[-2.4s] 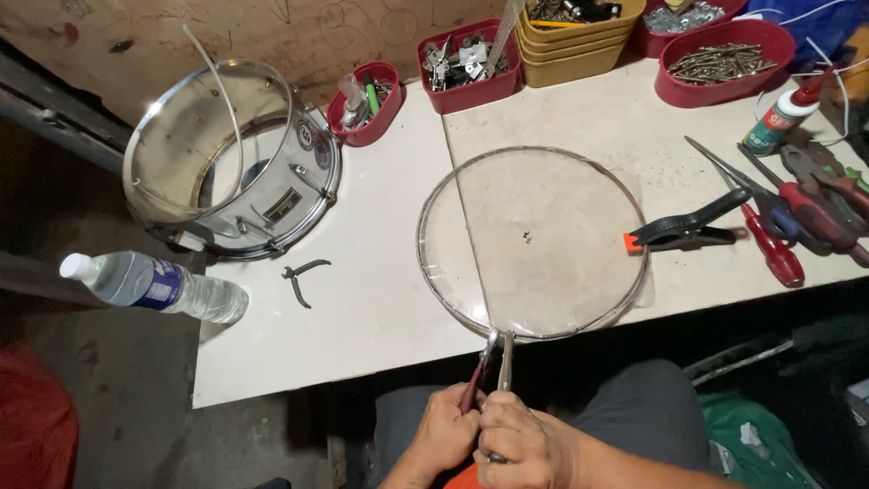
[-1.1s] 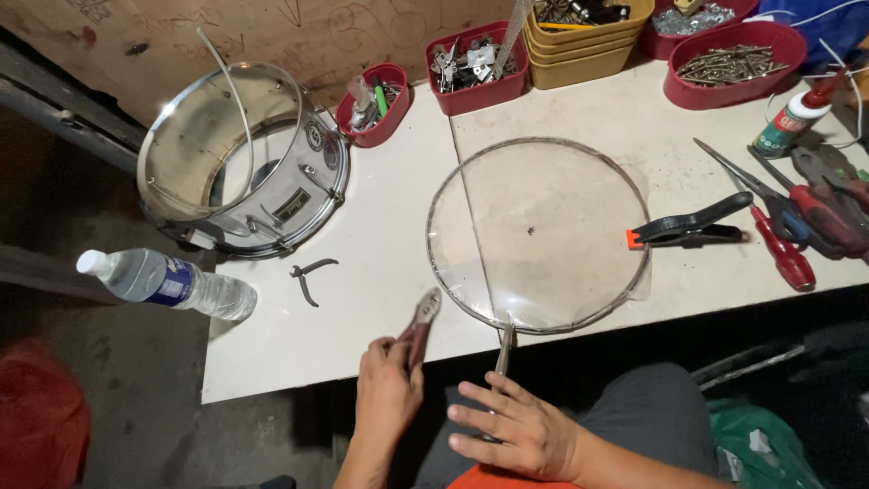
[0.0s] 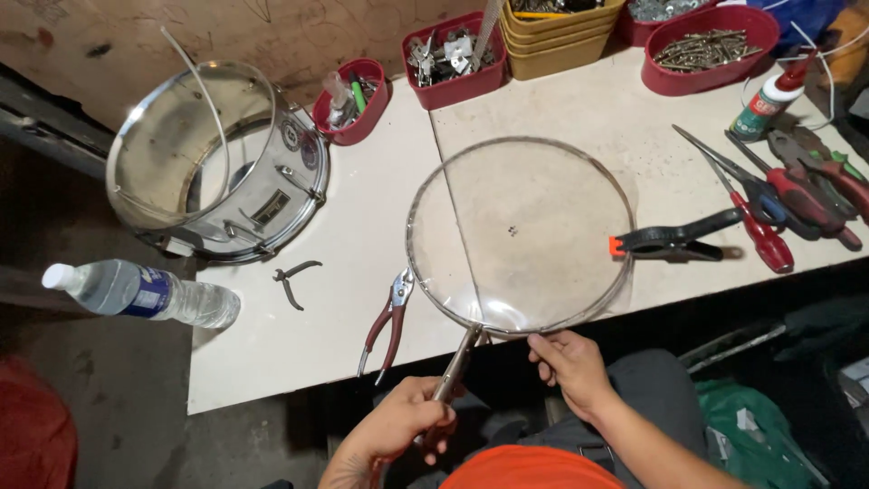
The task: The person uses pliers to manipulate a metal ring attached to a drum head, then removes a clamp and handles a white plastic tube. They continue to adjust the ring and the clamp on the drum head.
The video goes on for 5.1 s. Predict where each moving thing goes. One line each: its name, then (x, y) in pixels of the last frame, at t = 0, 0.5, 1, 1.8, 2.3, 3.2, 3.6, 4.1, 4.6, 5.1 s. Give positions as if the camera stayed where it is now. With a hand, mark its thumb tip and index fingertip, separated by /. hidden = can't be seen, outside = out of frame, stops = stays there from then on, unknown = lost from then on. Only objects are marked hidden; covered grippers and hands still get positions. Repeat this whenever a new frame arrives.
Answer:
red-handled slip-joint pliers: (388, 323) (388, 323) (388, 323) (388, 323) (388, 323) (388, 323) (388, 323) (394, 314) (456, 364) (468, 364)
silver locking pliers: (455, 369) (464, 372) (497, 384) (509, 375) (511, 372) (506, 367) (510, 358) (510, 363) (521, 355) (524, 364)
left hand: (451, 420)/(447, 408) (461, 426)/(479, 399) (494, 452)/(509, 390) (515, 436)/(522, 382) (520, 419)/(511, 414) (511, 408)/(503, 410) (518, 372)/(485, 400) (398, 338)/(382, 320) (460, 409)/(472, 398) (465, 404)/(483, 376)
right hand: (533, 338)/(533, 345) (532, 318)/(531, 337) (532, 315)/(531, 330) (531, 314)/(528, 333) (531, 314)/(526, 339) (543, 360)/(535, 353) (504, 448)/(472, 442) (486, 448)/(490, 447) (500, 450)/(502, 448) (505, 463)/(513, 463)

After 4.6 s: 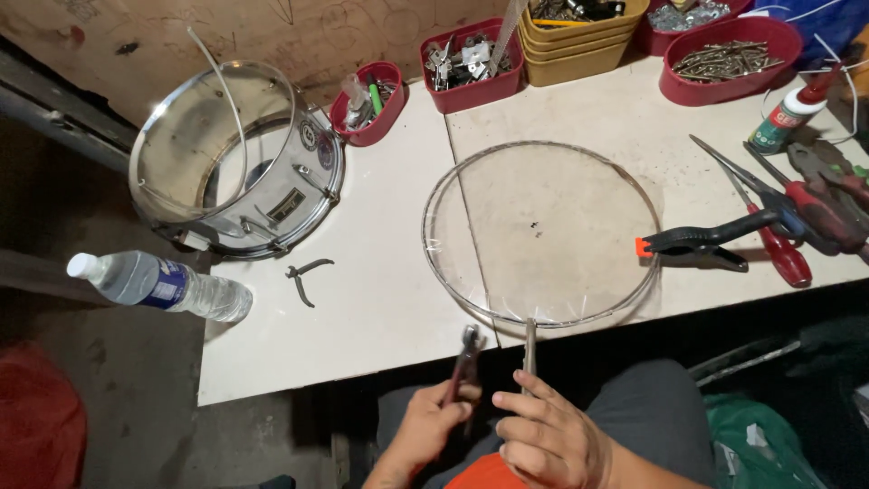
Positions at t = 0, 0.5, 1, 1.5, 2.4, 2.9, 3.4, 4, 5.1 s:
red-handled slip-joint pliers: (463, 365) (475, 366) (477, 360) (477, 363) (480, 362) (483, 359) (487, 362) (492, 360) (449, 352)
silver locking pliers: (530, 359) (532, 367) (529, 366) (526, 365) (523, 363) (521, 358) (517, 356) stops
left hand: (466, 411)/(478, 401) (471, 406)/(489, 379) (467, 399)/(467, 404) (464, 404)/(483, 380) (470, 401)/(486, 384) (476, 397)/(469, 403) (481, 395)/(477, 404) (484, 398)/(479, 407) (439, 398)/(455, 371)
right hand: (506, 452)/(508, 450) (510, 465)/(518, 465) (516, 455)/(516, 457) (508, 460)/(510, 458) (500, 446)/(505, 450) (498, 445)/(502, 444) (493, 446)/(495, 440) (494, 443)/(493, 438) (490, 433)/(490, 428)

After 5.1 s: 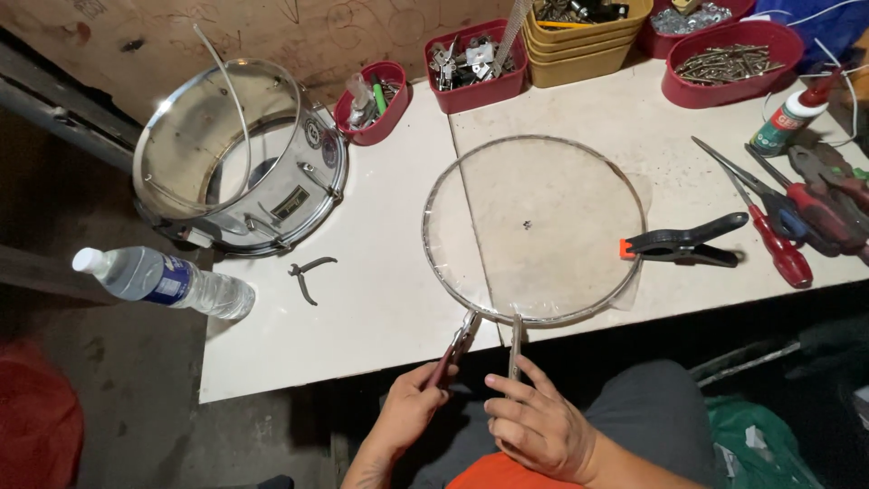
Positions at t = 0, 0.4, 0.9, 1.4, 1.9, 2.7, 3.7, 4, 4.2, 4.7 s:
clear drum head with metal ring: (534, 228) (533, 231) (532, 231) (536, 231) (535, 229) (534, 238) (552, 245) stops
red-handled slip-joint pliers: (452, 352) (456, 348) (459, 352) (449, 360) (410, 311) (410, 320) stops
silver locking pliers: (515, 355) (515, 355) (514, 356) (514, 356) (508, 364) (473, 368) (507, 392) (508, 390) (514, 392) (517, 392)
left hand: (442, 397)/(458, 371) (447, 395)/(457, 379) (456, 382)/(450, 393) (444, 393)/(432, 397) (436, 348)/(428, 335) (463, 417)/(478, 401) (501, 456)/(514, 422) (505, 451)/(512, 433) (511, 454)/(526, 427) (513, 454)/(533, 412)
right hand: (495, 432)/(495, 427) (494, 434)/(495, 432) (495, 435)/(495, 433) (492, 429)/(495, 428) (486, 421)/(484, 413) (547, 343)/(540, 357) (540, 335)/(535, 353) stops

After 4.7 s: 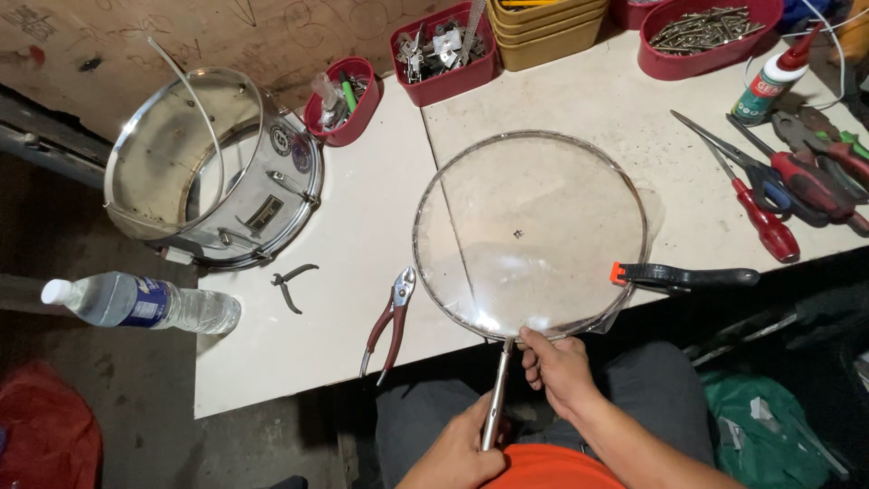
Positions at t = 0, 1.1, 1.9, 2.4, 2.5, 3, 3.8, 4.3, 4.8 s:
red-handled slip-joint pliers: (391, 322) (391, 322) (391, 322) (391, 322) (391, 322) (391, 322) (391, 326) (468, 360) (468, 358)
silver locking pliers: (498, 390) (503, 388) (499, 380) (494, 368) (494, 362) (497, 350) (503, 355) stops
left hand: (495, 454)/(516, 409) (504, 443)/(517, 403) (501, 432)/(486, 427) (500, 406)/(491, 419) (501, 388)/(481, 410) (482, 353)/(475, 394) (412, 354)/(405, 364) (466, 402)/(484, 377) (457, 404)/(467, 407)
right hand: (523, 329)/(523, 351) (524, 325)/(519, 346) (523, 328)/(518, 346) (512, 420)/(509, 406) (494, 470)/(478, 441) (461, 450)/(451, 463) (468, 440)/(470, 461) (468, 445)/(485, 453) (472, 445)/(491, 453)

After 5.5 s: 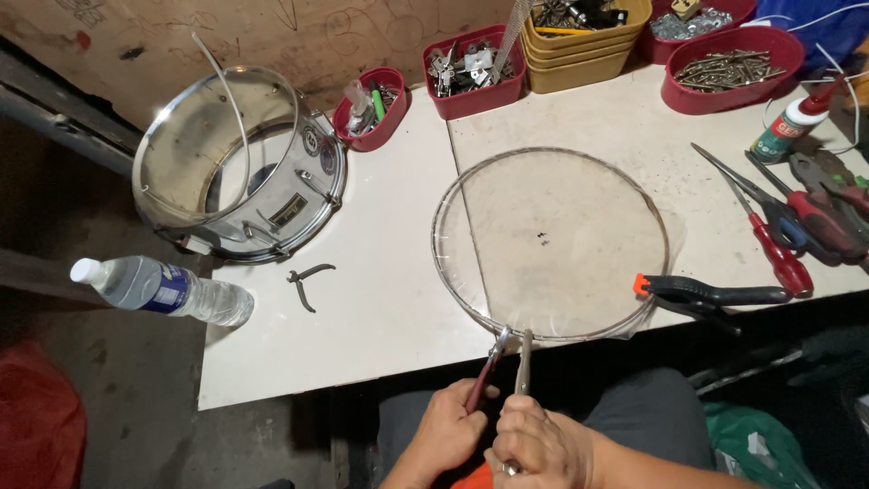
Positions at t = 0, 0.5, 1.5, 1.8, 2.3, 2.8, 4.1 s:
red-handled slip-joint pliers: (487, 369) (493, 366) (478, 365) (454, 363) (399, 327) stops
silver locking pliers: (523, 369) (521, 366) (518, 366) (517, 365) (497, 355) (480, 372) (521, 384)
left hand: (474, 416)/(495, 395) (479, 414)/(496, 412) (464, 411)/(476, 410) (436, 407)/(449, 404) (454, 360)/(454, 383) (470, 427)/(479, 414) (513, 445)/(524, 436)
right hand: (488, 447)/(508, 462) (487, 444)/(498, 461) (483, 442)/(501, 465) (480, 444)/(502, 461) (461, 444)/(444, 441) (538, 393)/(535, 400) (559, 335)/(557, 365)

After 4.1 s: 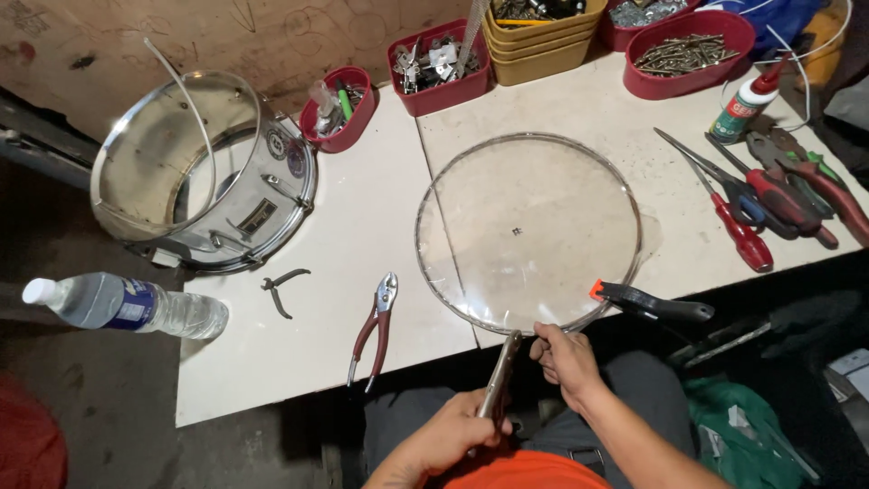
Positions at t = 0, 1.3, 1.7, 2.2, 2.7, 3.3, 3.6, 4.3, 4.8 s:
red-handled slip-joint pliers: (375, 327) (375, 327) (375, 327) (375, 327) (375, 327) (375, 327) (381, 318) (465, 384) (468, 385)
silver locking pliers: (500, 376) (513, 372) (515, 370) (517, 369) (518, 362) (525, 349) (525, 348) (529, 360) (526, 366)
left hand: (494, 437)/(505, 427) (511, 427)/(510, 418) (515, 414)/(513, 420) (523, 413)/(515, 415) (524, 384)/(516, 403) (503, 348)/(503, 378) (399, 348)/(358, 323) (466, 423)/(475, 417) (458, 435)/(478, 417)
right hand: (537, 325)/(536, 355) (535, 327)/(535, 356) (536, 327)/(536, 356) (536, 329)/(537, 356) (520, 484)/(518, 442) (488, 436)/(495, 413) (495, 421)/(500, 433) (503, 425)/(522, 443) (504, 426)/(522, 444)

